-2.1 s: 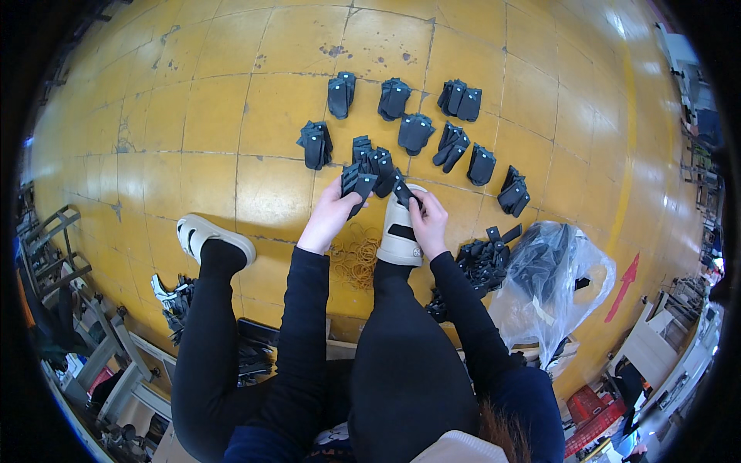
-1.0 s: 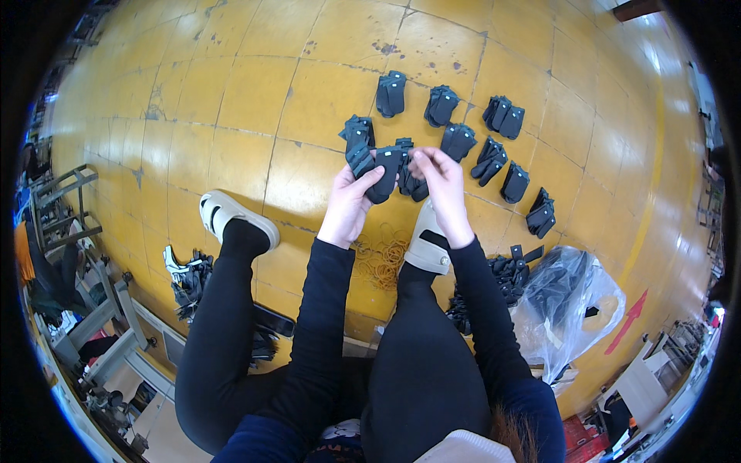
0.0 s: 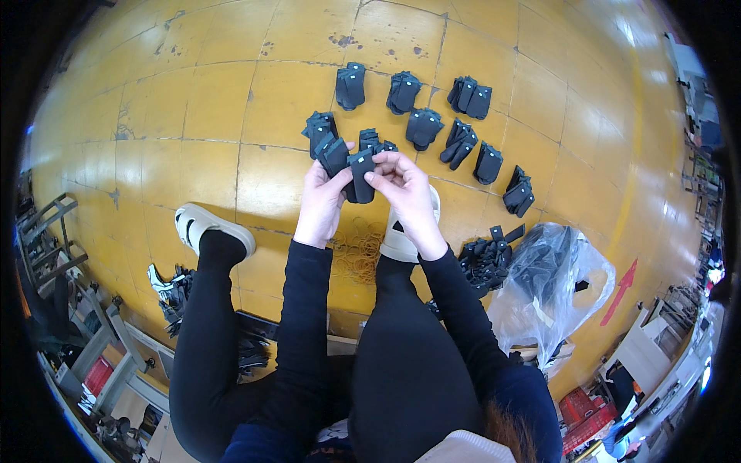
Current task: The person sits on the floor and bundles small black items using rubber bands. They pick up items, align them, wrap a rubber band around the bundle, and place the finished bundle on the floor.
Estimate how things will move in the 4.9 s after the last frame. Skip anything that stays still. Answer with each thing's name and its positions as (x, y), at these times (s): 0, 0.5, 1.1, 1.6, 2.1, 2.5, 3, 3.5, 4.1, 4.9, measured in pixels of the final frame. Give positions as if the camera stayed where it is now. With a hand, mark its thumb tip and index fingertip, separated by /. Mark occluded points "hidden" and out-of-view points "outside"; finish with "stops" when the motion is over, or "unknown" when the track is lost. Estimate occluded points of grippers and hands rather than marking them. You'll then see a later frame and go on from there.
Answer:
small bunch of black pieces: (338, 164) (332, 170) (336, 169) (329, 173) (341, 177) (336, 176) (366, 176) (385, 170) (392, 183) (362, 195)
flat black piece: (362, 175) (404, 136) (353, 84) hidden hidden hidden hidden hidden hidden hidden
flat black piece: hidden hidden hidden (402, 218) (402, 211) (424, 200) (518, 197) hidden hidden hidden
flat black piece: hidden hidden hidden hidden hidden hidden hidden (406, 191) (423, 184) hidden
left hand: (353, 166)/(351, 144) (340, 168)/(338, 150) (342, 170)/(341, 152) (334, 172)/(335, 155) (347, 176)/(347, 158) (342, 174)/(342, 157) (379, 185)/(372, 160) (379, 170)/(395, 163) (400, 189)/(397, 159) (359, 188)/(374, 177)
right hand: (369, 177)/(374, 161) (408, 140)/(411, 133) (352, 97)/(355, 91) (407, 218)/(412, 214) (406, 217)/(409, 215) (432, 208)/(436, 203) (515, 201)/(524, 199) (408, 199)/(410, 187) (418, 194)/(417, 185) (442, 281)/(442, 273)

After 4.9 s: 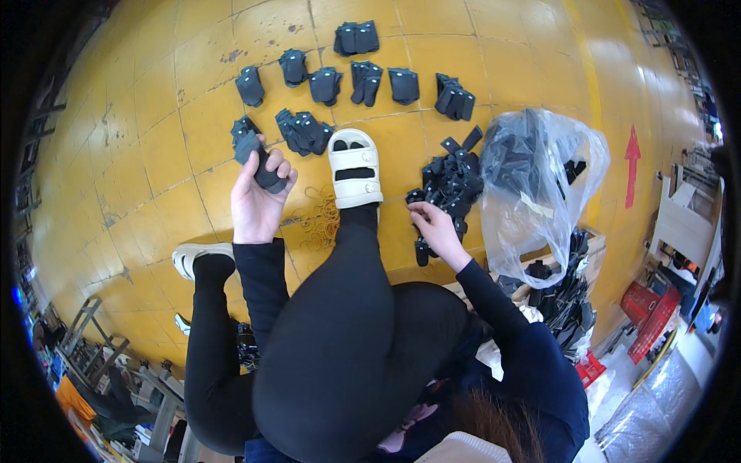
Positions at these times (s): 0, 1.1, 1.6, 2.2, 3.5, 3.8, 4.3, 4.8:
small bunch of black pieces: (261, 162) (250, 255) (240, 251) (214, 272) (271, 245) (262, 237) stops
left hand: (253, 158)/(266, 144) (252, 207)/(252, 195) (274, 190)/(260, 165) (242, 191)/(237, 161) (306, 191)/(300, 183) (288, 215)/(283, 212) (266, 187)/(257, 187) (274, 126)/(255, 143)
right hand: (413, 214)/(412, 207) (368, 247)/(364, 242) (403, 181)/(398, 173) (257, 145)/(243, 119) (292, 184)/(283, 162) (318, 183)/(313, 167) (322, 186)/(321, 179) (320, 144)/(318, 140)

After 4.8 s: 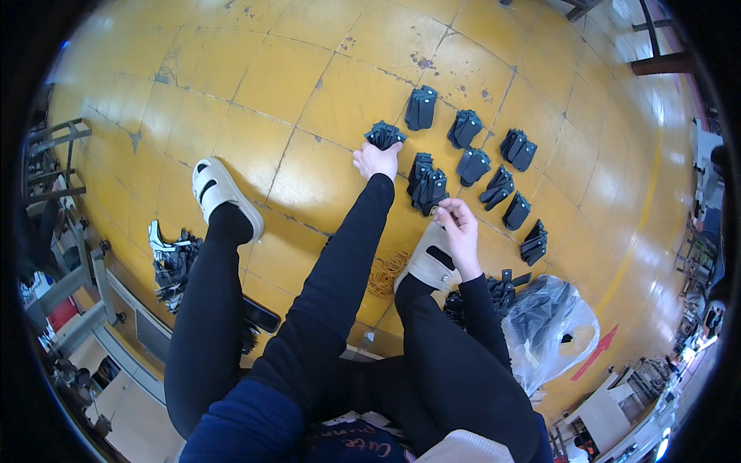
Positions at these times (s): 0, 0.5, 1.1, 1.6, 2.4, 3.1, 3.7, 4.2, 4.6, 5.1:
stack of black pieces: (383, 139) (370, 154) (369, 162) (378, 196) (426, 227) (398, 199) (323, 167) (327, 161) stops
yellow rubber band: (441, 210) (460, 203) (458, 207) (446, 211) (423, 220) (391, 198) (317, 167) stops
left hand: (397, 149)/(366, 144) (370, 167)/(359, 138) (365, 176)/(366, 149) (365, 210)/(372, 180) (411, 224)/(418, 222) (381, 193)/(379, 202) (317, 176)/(312, 168) (331, 159)/(316, 149) (438, 201)/(418, 169) (415, 194)/(424, 173)
right hand: (439, 211)/(439, 206) (459, 204)/(465, 195) (460, 199)/(458, 178) (367, 212)/(387, 180) (404, 240)/(411, 212) (410, 200)/(416, 190) (365, 244)/(364, 241) (460, 215)/(464, 207) (503, 216)/(508, 209) (458, 205)/(473, 183)

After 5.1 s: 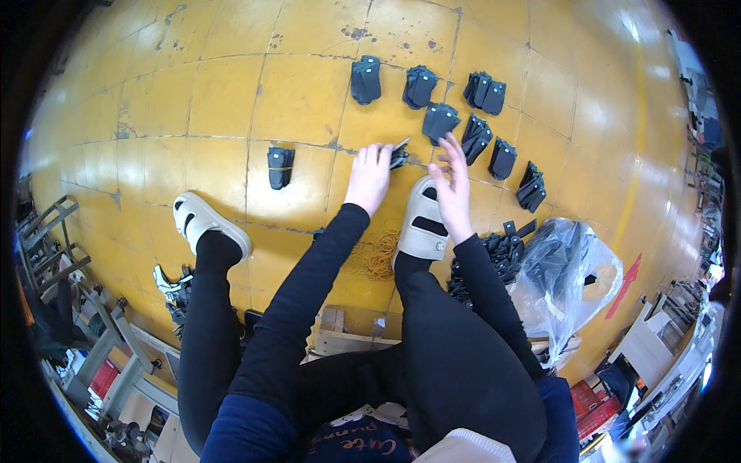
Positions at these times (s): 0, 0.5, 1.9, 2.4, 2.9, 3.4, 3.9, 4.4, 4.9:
stack of black pieces: (395, 155) (377, 154) (389, 163) (392, 142) (392, 183) (311, 171) stops
stack of black pieces: (366, 80) (366, 80) (366, 80) (366, 80) (366, 80) (366, 80) (366, 80) (373, 73) (377, 104)
yellow rubber band: hidden hidden (418, 142) (412, 187) (398, 176) (312, 171) stops
left hand: (387, 169)/(389, 145) (369, 173)/(371, 141) (377, 154)/(393, 159) (390, 142)/(400, 139) (392, 186)/(394, 174) (307, 174)/(297, 168) (355, 104)/(338, 102) (381, 90)/(355, 77) (390, 121)/(366, 108)
right hand: (431, 169)/(442, 142) (384, 173)/(385, 135) (407, 159)/(431, 127) (397, 216)/(425, 169) (406, 170)/(407, 156) (391, 214)/(392, 214) (399, 206)/(405, 203) (479, 178)/(476, 169) (460, 165)/(464, 151)

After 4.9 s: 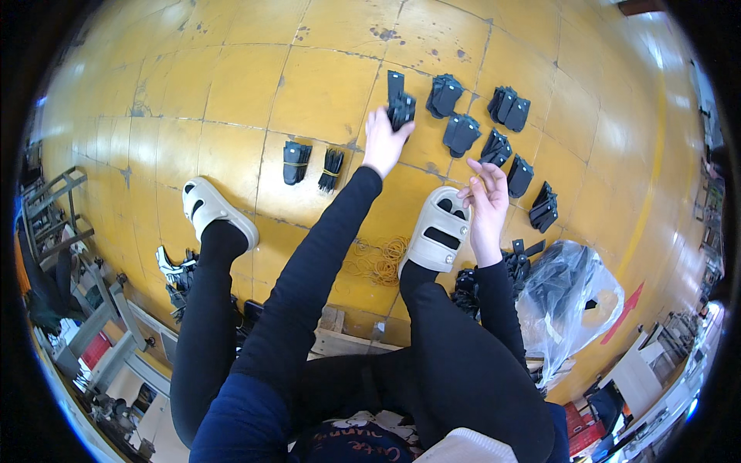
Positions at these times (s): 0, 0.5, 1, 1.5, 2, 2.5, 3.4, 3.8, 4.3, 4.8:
stack of black pieces: (401, 109) (404, 96) (393, 168) (389, 166) (412, 188) (390, 158) (328, 160) (318, 143) stops
yellow rubber band: (476, 183) hidden hidden hidden (433, 190) (391, 196) (325, 161) (318, 142) stops
yellow rubber band: hidden hidden hidden hidden hidden hidden hidden hidden (392, 206) (422, 200)
left hand: (411, 127)/(388, 111) (404, 113)/(394, 96) (386, 181)/(385, 149) (382, 179)/(380, 151) (401, 182)/(416, 179) (392, 154)/(394, 152) (322, 164)/(313, 149) (315, 161)/(308, 147) (390, 209)/(391, 198) (417, 205)/(418, 208)
right hand: (477, 179)/(483, 166) (464, 190)/(466, 177) (400, 187)/(410, 139) (402, 184)/(405, 145) (415, 201)/(421, 156) (383, 235)/(390, 192) (394, 235)/(397, 235) (387, 237)/(389, 240) (401, 211)/(400, 209) (448, 174)/(421, 166)

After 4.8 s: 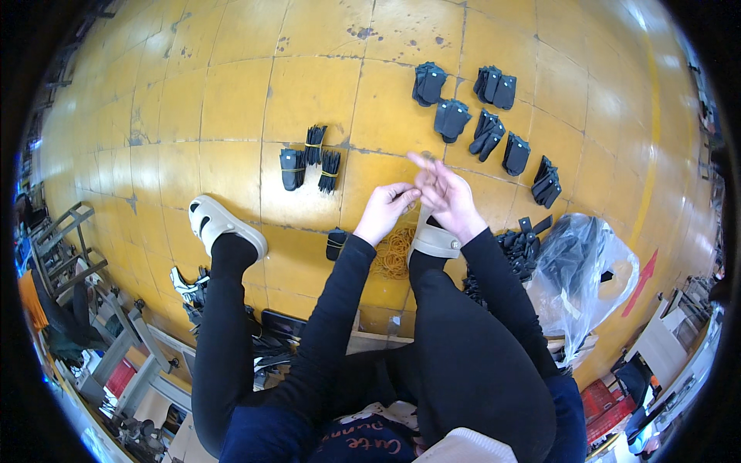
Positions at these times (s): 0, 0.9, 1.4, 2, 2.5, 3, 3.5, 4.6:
stack of black pieces: (428, 83) (409, 77) (398, 86) (379, 162) (411, 177) (362, 140) (374, 176) (303, 171)
yellow rubber band: (420, 189) hidden hidden hidden (446, 180) (423, 159) (374, 177) (302, 174)
left hand: (417, 195)/(418, 198) (395, 223)/(397, 211) (389, 217)/(387, 207) (370, 171)/(373, 157) (392, 178)/(414, 171) (365, 157)/(370, 134) (370, 188)/(360, 175) (377, 191)/(378, 191)
right hand: (442, 160)/(414, 156) (407, 91)/(425, 77) (402, 101)/(413, 85) (379, 161)/(382, 146) (429, 185)/(424, 137) (444, 210)/(442, 144) (420, 181)/(428, 179) (411, 174)/(411, 174)

